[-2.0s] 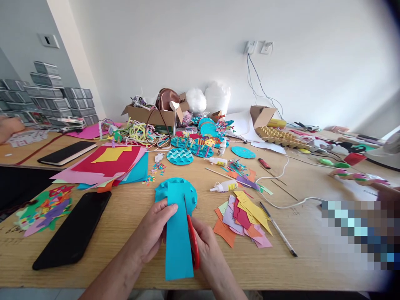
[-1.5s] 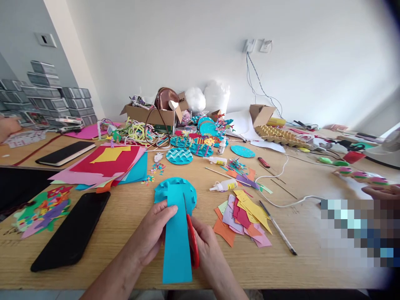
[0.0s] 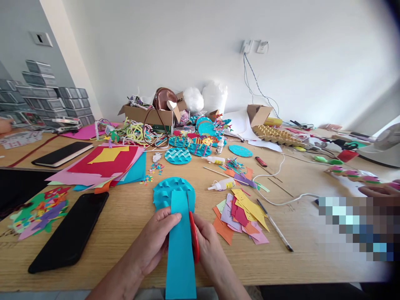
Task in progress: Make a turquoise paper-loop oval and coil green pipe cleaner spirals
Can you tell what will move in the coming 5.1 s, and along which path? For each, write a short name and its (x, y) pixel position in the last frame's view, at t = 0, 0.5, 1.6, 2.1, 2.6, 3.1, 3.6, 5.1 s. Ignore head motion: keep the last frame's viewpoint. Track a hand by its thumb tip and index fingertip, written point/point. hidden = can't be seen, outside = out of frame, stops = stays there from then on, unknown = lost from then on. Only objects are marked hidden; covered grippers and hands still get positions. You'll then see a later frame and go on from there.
red-handled scissors: (193, 228) (196, 230) (283, 218) (290, 223) stops
wide turquoise paper piece: (181, 245) (183, 244) (197, 222) (223, 218) (255, 210) (261, 216) stops
narrow turquoise paper strip: hidden hidden (214, 215) (214, 215) (214, 215) (214, 215) (206, 210) (235, 203)
orange paper scrap: (223, 228) (223, 228) (223, 228) (223, 228) (223, 228) hidden hidden (237, 223)
left hand: (187, 214)/(184, 220) (187, 214)/(186, 219) (199, 211)/(197, 211) (225, 213)/(220, 212) (190, 191)/(186, 199) (173, 196)/(173, 201) (173, 210)/(172, 217) (219, 202)/(221, 209)
right hand: (186, 214)/(177, 233) (191, 218)/(188, 238) (286, 217)/(291, 226) (229, 227)/(228, 235) (262, 222)/(260, 220) (215, 232)/(204, 226) (206, 233)/(208, 237) (246, 211)/(242, 211)

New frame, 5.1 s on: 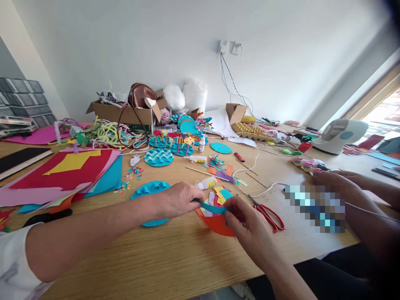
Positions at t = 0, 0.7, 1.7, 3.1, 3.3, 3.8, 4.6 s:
narrow turquoise paper strip: (213, 208) (190, 181) (162, 186) (110, 197) (5, 257) (25, 259) (105, 276)
orange paper scrap: (217, 225) (213, 267) (201, 240) (198, 232) stops
white glue bottle with yellow label: (198, 159) (198, 159) (198, 159) (196, 152) (192, 189) (184, 195) (169, 210)
left hand: (200, 205)/(202, 211) (177, 184)/(176, 186) (140, 209)/(137, 203) (102, 228)/(100, 217) (96, 235)/(89, 246) (95, 253)/(86, 261) (111, 270)/(127, 251)
right hand: (226, 211)/(222, 211) (223, 237)/(215, 239) outside/(184, 261) (198, 160)/(198, 154) (192, 198)/(194, 189) (194, 194)/(187, 196) (174, 208)/(176, 206)

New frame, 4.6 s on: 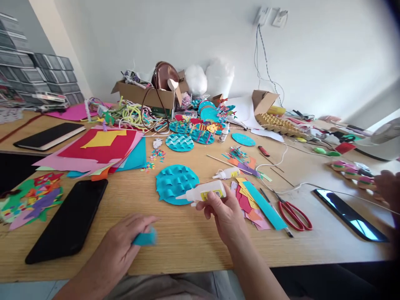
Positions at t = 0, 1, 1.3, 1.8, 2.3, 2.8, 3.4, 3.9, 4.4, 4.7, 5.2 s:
narrow turquoise paper strip: (145, 238) (176, 247) stops
white glue bottle with yellow label: (205, 193) (188, 188) (186, 189) (186, 190) (185, 191) (181, 191) (181, 188) (180, 188) (178, 188) (177, 189) (175, 189)
left hand: (147, 235)/(160, 222) (159, 219)/(173, 210) stops
right hand: (207, 191)/(207, 190) (183, 194)/(189, 191) (182, 195)/(188, 192) (179, 196)/(188, 194) (178, 198)/(186, 197) (173, 197)/(182, 196) (173, 196)/(181, 191) (174, 195)/(180, 190) (172, 195)/(179, 191) (171, 195)/(180, 194) (170, 195)/(180, 196)

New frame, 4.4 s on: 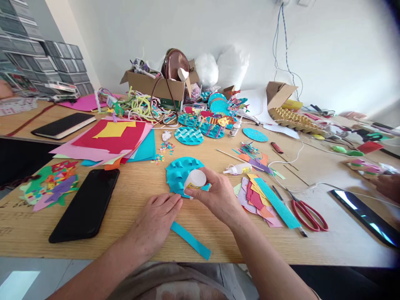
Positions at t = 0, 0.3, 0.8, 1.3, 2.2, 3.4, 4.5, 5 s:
white glue bottle with yellow label: (195, 181) (194, 182) (192, 182) (192, 182) (196, 180) (213, 178) (234, 141) (231, 139)
right hand: (185, 188)/(191, 184) (183, 188)/(192, 187) (183, 187)/(192, 189) (182, 188)/(192, 190) (183, 186)/(192, 183) (213, 180)/(214, 171) (235, 142)/(238, 141) (233, 140)/(231, 138)

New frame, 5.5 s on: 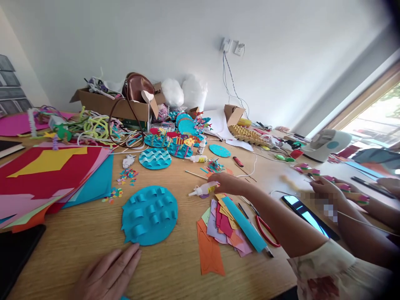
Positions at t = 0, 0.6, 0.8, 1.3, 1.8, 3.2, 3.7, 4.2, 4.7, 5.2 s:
white glue bottle with tethered cap: (206, 189) (217, 199) (197, 213) (167, 224) (155, 228) (145, 235) (145, 234) (157, 225) (164, 226) (172, 223)
right hand: (218, 193)/(209, 187) (226, 207)/(223, 193) (210, 207)/(204, 198) (161, 233)/(166, 215) (145, 239)/(154, 230) (141, 241)/(145, 240) (137, 246)/(144, 237) (150, 234)/(153, 220) (155, 235)/(163, 218) (171, 222)/(175, 215)

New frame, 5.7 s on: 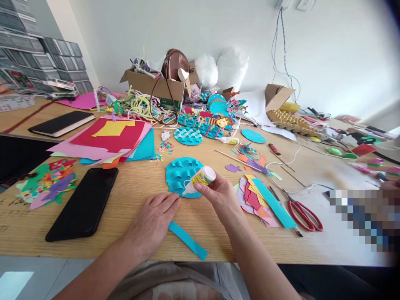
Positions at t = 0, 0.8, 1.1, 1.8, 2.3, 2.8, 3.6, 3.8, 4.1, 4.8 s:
white glue bottle with tethered cap: (201, 180) (192, 181) (189, 180) (189, 182) (185, 185) (204, 181) (197, 183) (201, 185) (201, 184) (193, 184)
right hand: (193, 184)/(194, 178) (182, 188)/(187, 183) (180, 187)/(185, 183) (181, 188)/(186, 188) (177, 190)/(184, 191) (195, 186)/(198, 179) (187, 188)/(193, 182) (193, 189)/(197, 183) (193, 191)/(197, 181) (183, 194)/(187, 187)

